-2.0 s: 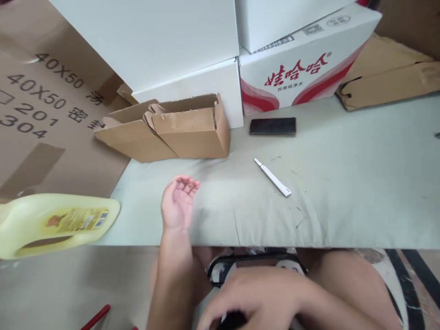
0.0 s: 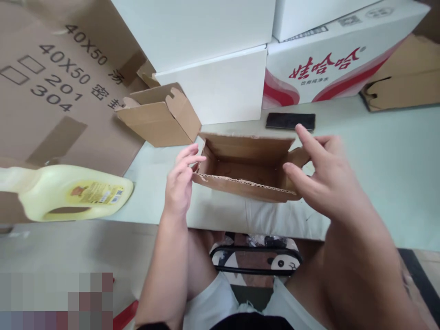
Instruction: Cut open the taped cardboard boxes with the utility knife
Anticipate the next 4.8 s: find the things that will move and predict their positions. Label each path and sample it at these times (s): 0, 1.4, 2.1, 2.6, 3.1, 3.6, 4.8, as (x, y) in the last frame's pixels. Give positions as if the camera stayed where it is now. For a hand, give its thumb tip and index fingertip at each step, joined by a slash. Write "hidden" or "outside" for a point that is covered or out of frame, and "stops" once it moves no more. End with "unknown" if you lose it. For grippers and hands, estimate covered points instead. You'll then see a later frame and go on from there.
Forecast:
small brown cardboard box with torn flap: (249, 169) (229, 159) (224, 154) (237, 138) (235, 143) (232, 145) (245, 165)
white utility knife: (278, 163) (278, 163) (278, 163) (278, 163) (278, 163) (280, 165) (293, 171)
left hand: (192, 167)/(203, 161) (210, 174)/(189, 145) (184, 160)/(190, 153) (218, 160)/(233, 171) (213, 166)/(214, 164) (237, 181)/(236, 166) (230, 204)/(239, 195)
right hand: (284, 163)/(286, 134) (267, 174)/(290, 138) (280, 170)/(273, 149) (260, 186)/(253, 160) (257, 183)/(247, 175) (282, 167)/(284, 163) (282, 175)/(275, 172)

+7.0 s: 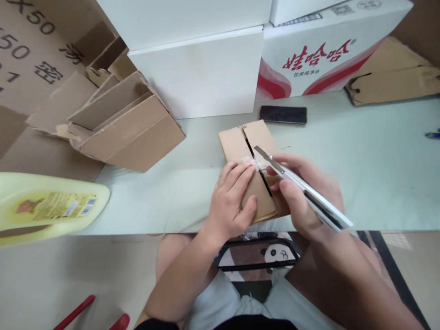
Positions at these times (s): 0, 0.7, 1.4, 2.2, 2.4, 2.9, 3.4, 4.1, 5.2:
small brown cardboard box with torn flap: (253, 171) (252, 170) (252, 170) (253, 170) (252, 170) (252, 170) (259, 172) (228, 146) (241, 148)
white utility knife: (306, 190) (291, 193) (288, 192) (293, 196) (300, 202) (302, 204) (288, 182) (279, 169) hidden
left hand: (255, 197)/(258, 166) (255, 197)/(259, 167) (255, 196)/(260, 168) (255, 195)/(259, 168) (255, 196)/(258, 168) (255, 195)/(260, 167) (252, 196)/(256, 167) (202, 166)/(206, 157) (191, 164)/(196, 149)
right hand: (277, 179)/(270, 162) (268, 179)/(261, 173) (267, 179)/(259, 173) (272, 181)/(262, 178) (276, 185)/(268, 182) (273, 186)/(266, 186) unknown

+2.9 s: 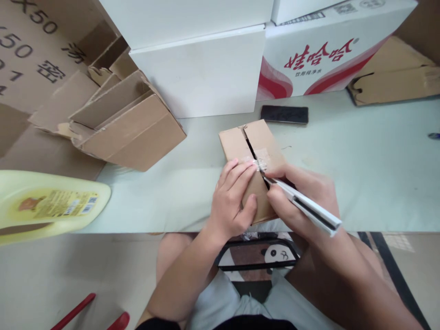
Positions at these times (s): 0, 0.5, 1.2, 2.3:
small brown cardboard box with torn flap: (253, 170) (259, 172) (229, 145) (242, 148)
white utility knife: (302, 204) (289, 182) (280, 169) hidden
left hand: (255, 194)/(260, 166) (252, 195)/(257, 166) (202, 166)/(207, 156) (191, 163)/(197, 148)

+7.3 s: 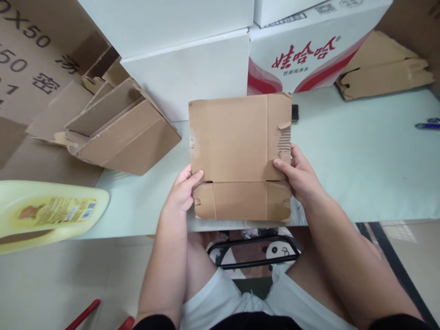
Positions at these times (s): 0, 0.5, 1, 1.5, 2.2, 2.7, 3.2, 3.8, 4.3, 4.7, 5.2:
small brown cardboard box with torn flap: (241, 159) (207, 113) (226, 109) (322, 38) (439, 61) (421, 97) (409, 110) (421, 114) (425, 114) outside (437, 44)
left hand: (206, 170)/(205, 164) (183, 160)/(182, 155) (200, 164)/(198, 155) (332, 112)/(310, 114) outside/(439, 80) (421, 100)/(394, 91) (372, 89)/(378, 95) (391, 110)/(398, 115) (381, 137)/(390, 119) (408, 118)/(380, 122) (390, 74)/(394, 73)
right hand: (272, 159)/(277, 145) (266, 172)/(263, 166) (263, 170)/(261, 180) (390, 133)/(370, 141) outside/(438, 136) (435, 129)/(418, 134) (420, 129)/(420, 135) (425, 128)/(419, 132) (426, 130)/(422, 133) outside/(421, 129) outside/(422, 129)

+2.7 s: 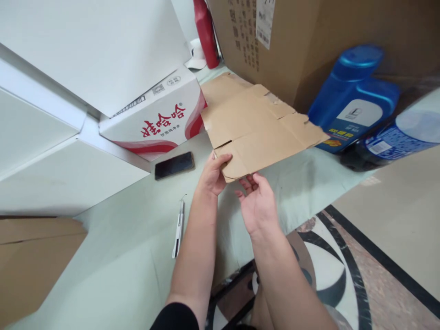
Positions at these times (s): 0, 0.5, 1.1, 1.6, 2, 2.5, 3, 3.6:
small brown cardboard box with torn flap: (260, 131) (259, 142) (267, 143) (268, 142) (266, 128) (249, 95) (245, 89) (231, 97)
left hand: (235, 155)/(230, 142) (203, 155)/(214, 154) (228, 163)/(234, 165) (233, 186)/(235, 166) (227, 178)/(224, 177) (221, 131)/(218, 134) (219, 122)/(218, 124) (206, 137)/(205, 133)
right hand: (253, 175)/(255, 174) (249, 174)/(257, 173) (248, 175)/(255, 172) (251, 176)/(257, 172) (245, 175)/(250, 173) (250, 176)/(253, 171) (241, 177)/(244, 177) (238, 180)/(241, 180)

